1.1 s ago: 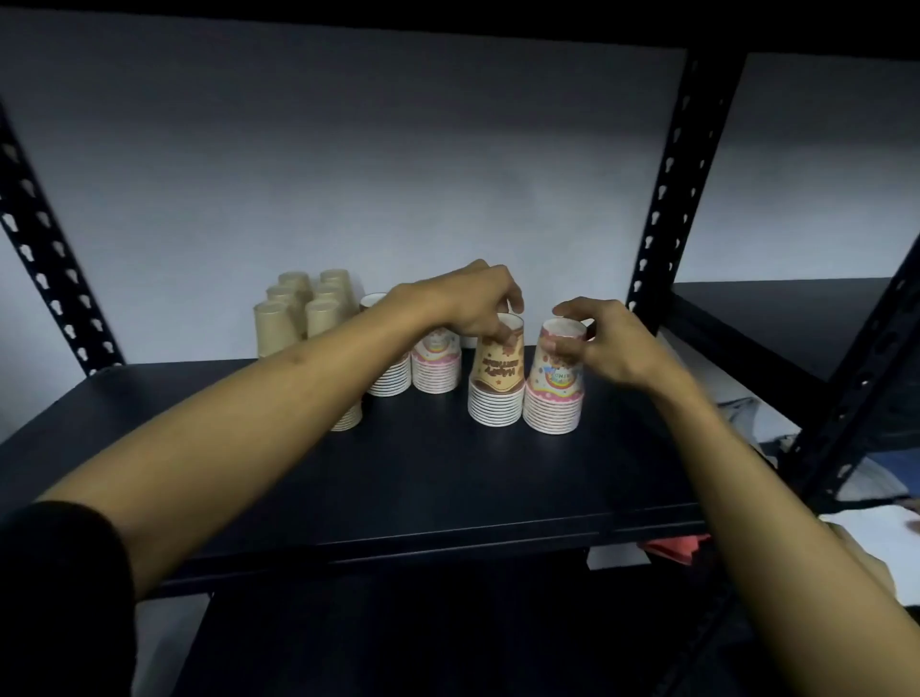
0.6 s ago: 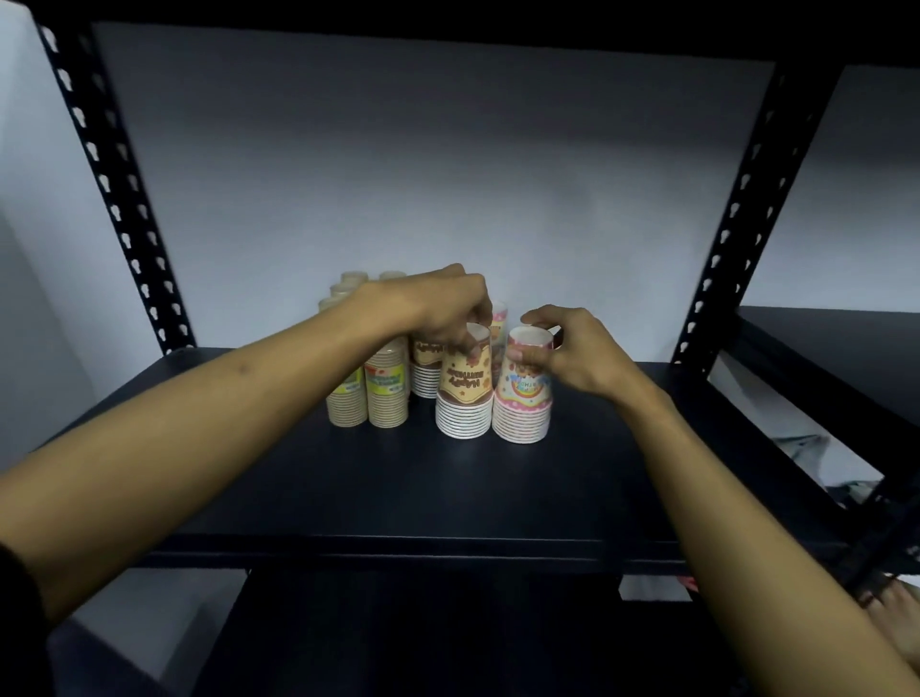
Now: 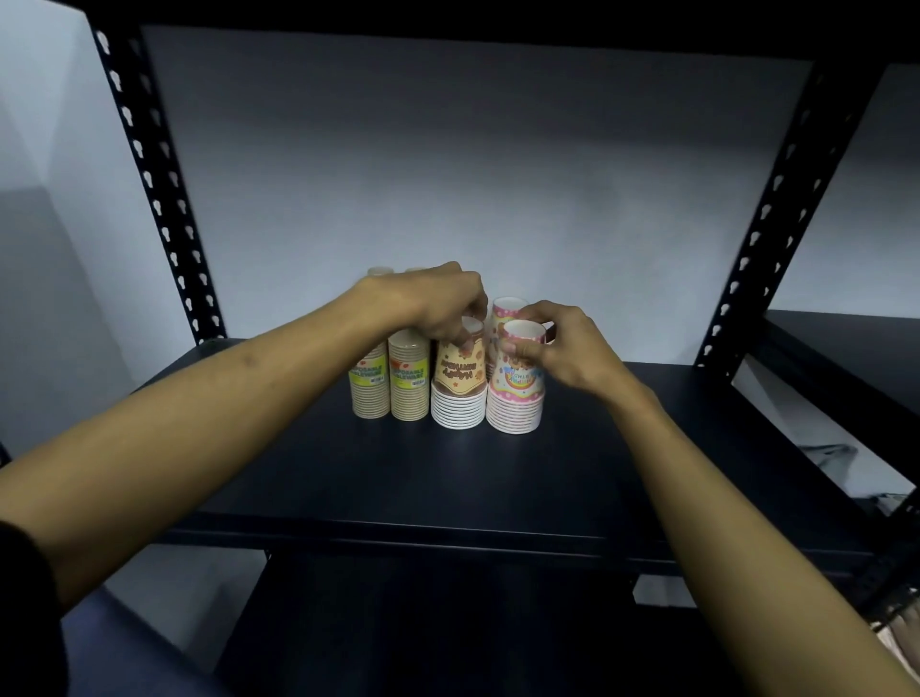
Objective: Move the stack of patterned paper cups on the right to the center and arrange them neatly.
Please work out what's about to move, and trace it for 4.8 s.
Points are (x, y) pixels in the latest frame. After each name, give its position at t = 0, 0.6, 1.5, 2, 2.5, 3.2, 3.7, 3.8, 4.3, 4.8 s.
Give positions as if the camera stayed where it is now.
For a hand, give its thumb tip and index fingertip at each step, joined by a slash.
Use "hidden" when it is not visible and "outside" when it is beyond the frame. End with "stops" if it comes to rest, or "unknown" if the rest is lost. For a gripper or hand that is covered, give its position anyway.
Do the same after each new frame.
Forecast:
left hand: (471, 344)/(480, 310) (468, 342)/(476, 313) (470, 341)/(480, 312) (469, 338)/(481, 308) (474, 284)/(480, 271) (471, 300)/(470, 288) (484, 340)/(481, 316) (479, 345)/(481, 323) (499, 440)/(488, 383) (456, 479)/(449, 442)
right hand: (506, 346)/(516, 320) (508, 341)/(513, 315) (509, 339)/(513, 313) (508, 340)/(512, 313) (521, 284)/(523, 276) (504, 300)/(513, 285) (517, 327)/(520, 309) (516, 333)/(520, 316) (536, 440)/(572, 384) (537, 474)/(546, 444)

